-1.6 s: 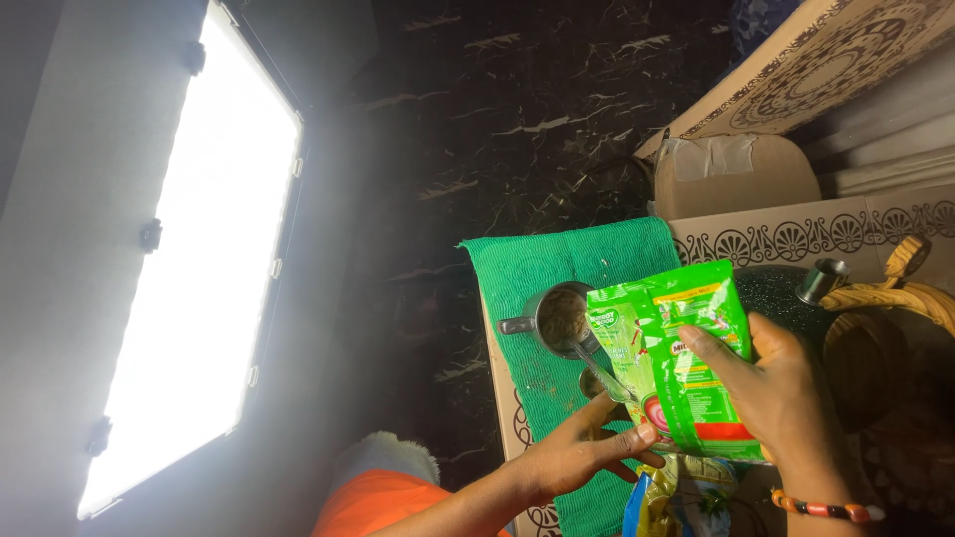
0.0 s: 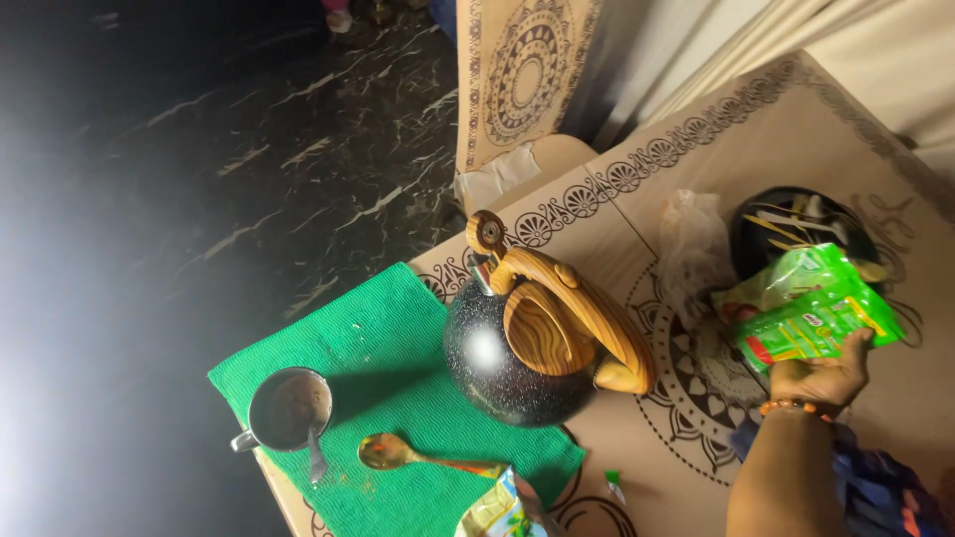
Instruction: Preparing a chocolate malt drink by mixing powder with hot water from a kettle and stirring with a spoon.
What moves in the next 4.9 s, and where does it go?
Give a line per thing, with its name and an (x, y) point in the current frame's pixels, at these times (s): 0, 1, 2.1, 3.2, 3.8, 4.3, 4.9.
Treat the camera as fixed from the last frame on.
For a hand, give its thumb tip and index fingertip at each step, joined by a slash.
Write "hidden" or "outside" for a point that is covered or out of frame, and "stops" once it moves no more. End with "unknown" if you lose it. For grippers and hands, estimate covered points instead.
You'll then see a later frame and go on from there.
dark grey mug: (291, 409) (291, 409) (315, 403) (152, 434) (108, 429) (108, 423) (113, 411)
silver spoon: (315, 452) (315, 452) (347, 443) (100, 489) outside (81, 459) outside
right hand: (870, 332)/(854, 301) (480, 470)/(503, 410) (431, 436)/(415, 422) (258, 436)/(250, 429) (142, 443)/(141, 425) (231, 397)/(222, 398) (126, 440)/(119, 423)

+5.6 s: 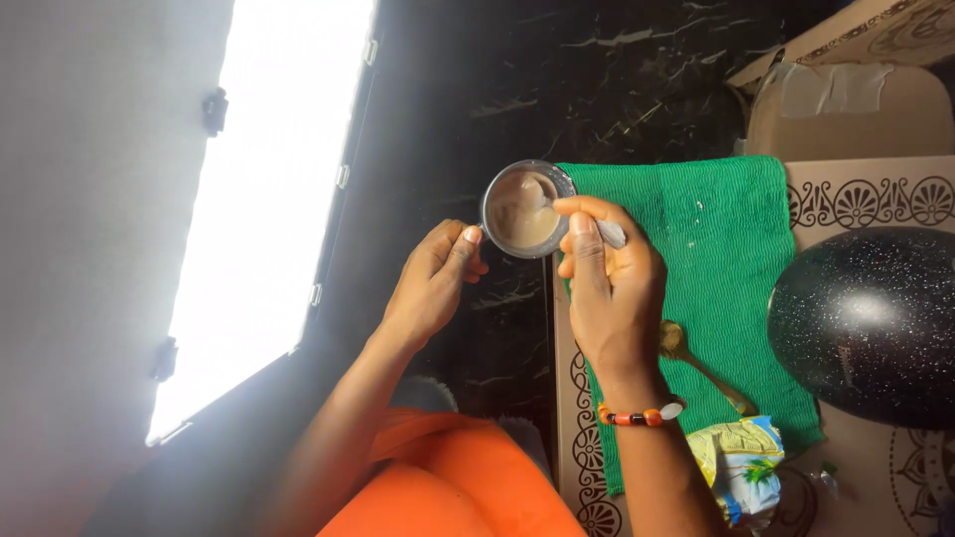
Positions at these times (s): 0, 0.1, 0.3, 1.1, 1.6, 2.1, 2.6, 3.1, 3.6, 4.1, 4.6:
dark grey mug: (528, 209) (525, 206) (525, 207) (524, 209) (519, 201) (508, 219) (504, 231) (527, 229) (527, 223) (518, 233) (500, 228)
silver spoon: (564, 213) (562, 222) (548, 242) (551, 240) (539, 237) (524, 252) (529, 254) (547, 252) (537, 256) (548, 257) (541, 263)
left hand: (475, 227)/(477, 259) (473, 225)/(475, 256) (471, 225)/(474, 257) (472, 224)/(475, 259) (463, 228)/(475, 254) (457, 236)/(462, 275) (460, 233)/(457, 270) (481, 231)/(477, 266) (483, 231)/(477, 263) (474, 239)/(464, 269) (453, 237)/(457, 264)
right hand: (578, 218)/(559, 215) (567, 226)/(553, 216) (548, 239)/(536, 232) (556, 239)/(543, 230) (543, 250)/(531, 241) (530, 259)/(524, 256) (538, 257)/(531, 251) (554, 249)/(549, 247) (541, 251)/(534, 250) (560, 263)/(552, 254) (579, 271)/(562, 265)

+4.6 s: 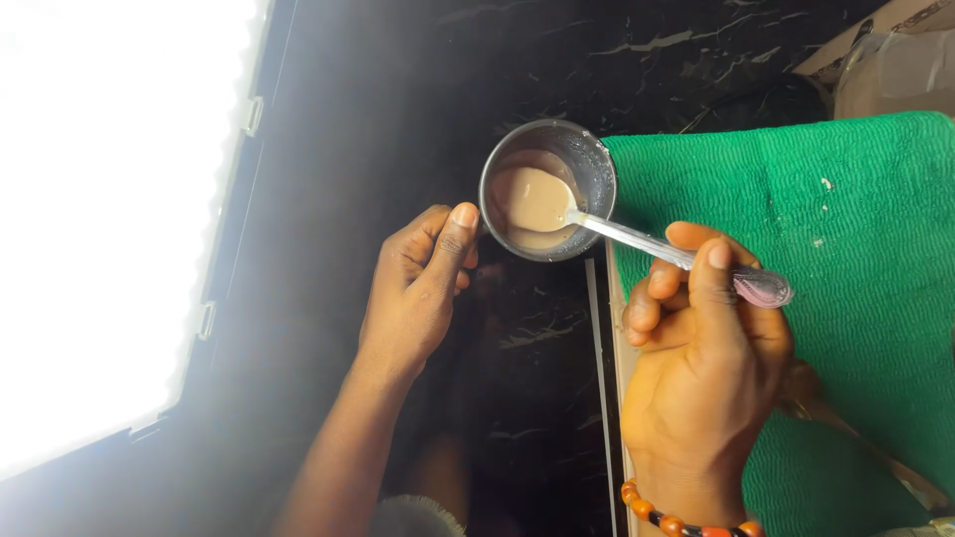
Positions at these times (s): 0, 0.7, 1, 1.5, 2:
dark grey mug: (548, 189) (548, 200) (553, 205) (563, 213) (677, 251)
silver spoon: (634, 239) (616, 244) (628, 256) (639, 243) (797, 316)
left hand: (468, 207)/(475, 258) (477, 212)/(464, 268) (476, 217)/(476, 272) (488, 225)/(489, 274) (592, 252)/(571, 313)
right hand: (721, 246)/(677, 240) (633, 246)/(610, 239) (713, 274)/(671, 265) (638, 260)/(623, 238) (866, 342)/(813, 322)

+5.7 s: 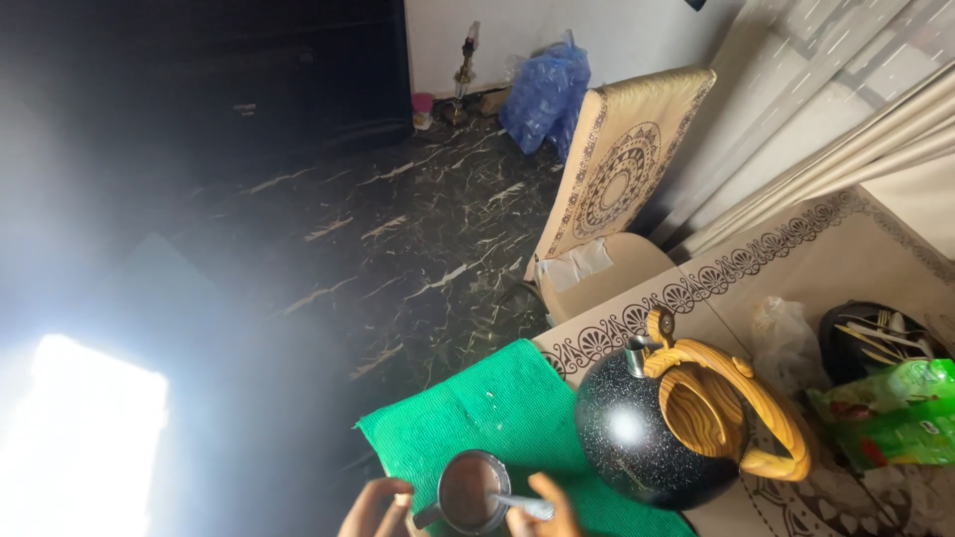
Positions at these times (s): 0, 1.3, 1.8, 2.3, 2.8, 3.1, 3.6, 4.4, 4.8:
dark grey mug: (473, 492) (439, 438) (409, 447) (392, 453) (397, 467) (395, 469) (394, 464) (396, 458) (421, 444)
silver spoon: (518, 503) (499, 426) stops
black speckled kettle with wood-look handle: (671, 424) (674, 409) (597, 454) (560, 469) (532, 500) (547, 482) (584, 452) (550, 496) (648, 457)
left hand: (416, 496)/(418, 491) (400, 463)/(410, 480) (371, 481)/(386, 487) (357, 489)/(374, 501) (358, 499)/(375, 514) (357, 500)/(372, 522) (354, 496)/(371, 512) (356, 497)/(376, 510) (381, 478)/(394, 502)
right hand: (529, 506)/(544, 476) (794, 399)/(785, 340) (564, 452)/(543, 368) (433, 469)/(420, 382) (318, 471)/(311, 406) (320, 430)/(311, 408) (401, 360)/(385, 342) (478, 467)/(444, 379) (737, 452)/(734, 389)

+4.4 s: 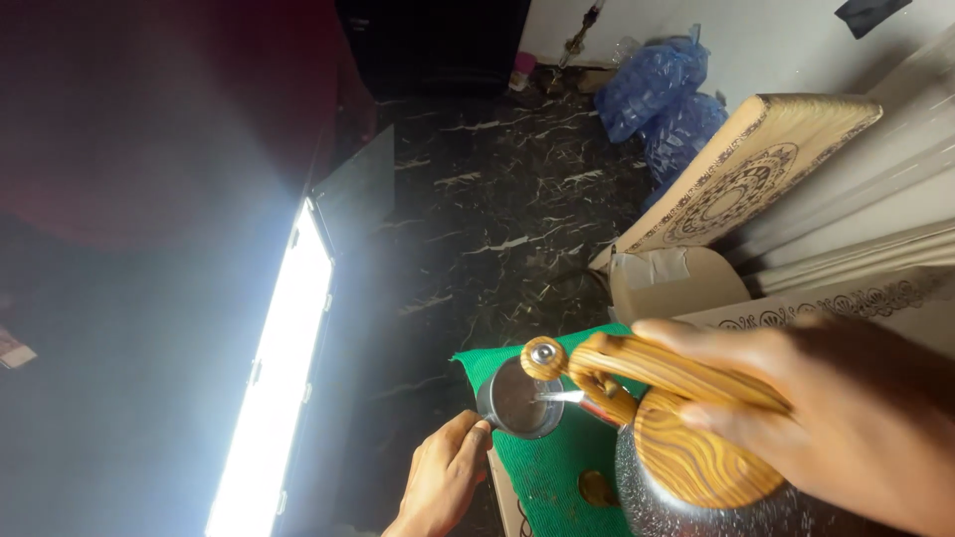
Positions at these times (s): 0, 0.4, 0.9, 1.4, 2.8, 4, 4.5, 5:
dark grey mug: (522, 397) (532, 393) (558, 402) (550, 406) (476, 405) (467, 401) stops
silver spoon: (561, 397) (561, 397) (561, 397) (561, 397) (499, 417) (510, 431) (508, 445) (516, 415)
black speckled kettle with wood-look handle: (716, 465) (724, 469) (743, 409) (741, 400) stops
left hand: (482, 421)/(488, 438) (491, 412)/(493, 437) (516, 405)/(510, 439) (503, 416)/(501, 441) (422, 432)/(423, 457) (416, 432)/(423, 454) stops
right hand: (696, 417)/(665, 332) (834, 486)/(837, 429) (824, 432)/(858, 400) (701, 477)/(731, 455) (509, 424)/(492, 415) (507, 437)/(494, 426) (497, 453)/(484, 438) (534, 433)/(508, 422)

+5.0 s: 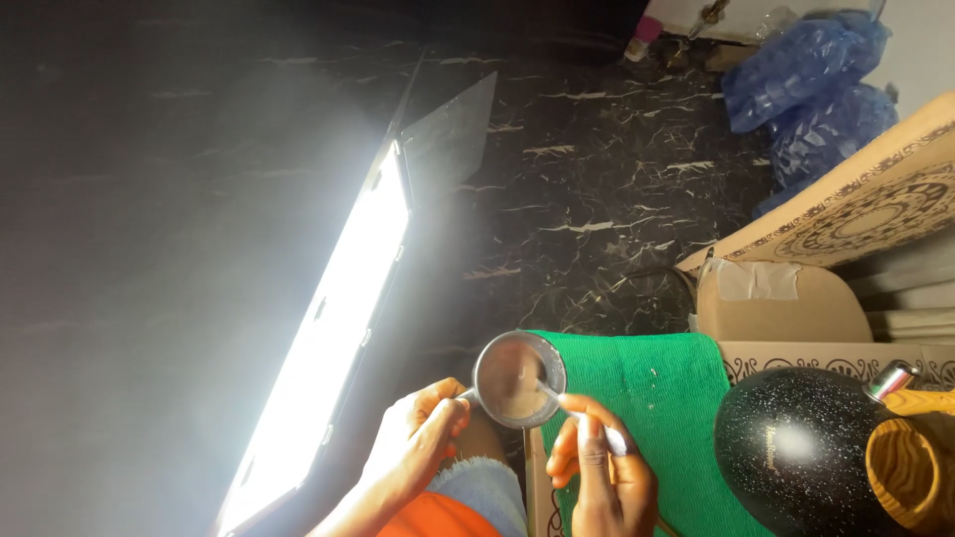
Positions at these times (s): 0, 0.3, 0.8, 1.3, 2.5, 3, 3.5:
silver spoon: (561, 400) (576, 422) (589, 400) (557, 410) (529, 405) (530, 400) (531, 395)
left hand: (458, 400)/(463, 422) (460, 396)/(462, 420) (462, 388)/(462, 414) (466, 397)/(458, 416) (445, 384)/(449, 402) (437, 380)/(446, 398) (439, 387)/(447, 408)
right hand: (593, 428)/(564, 408) (639, 444)/(605, 428) (652, 484)/(621, 440) (588, 443)/(568, 421) (541, 430)/(537, 414) unknown

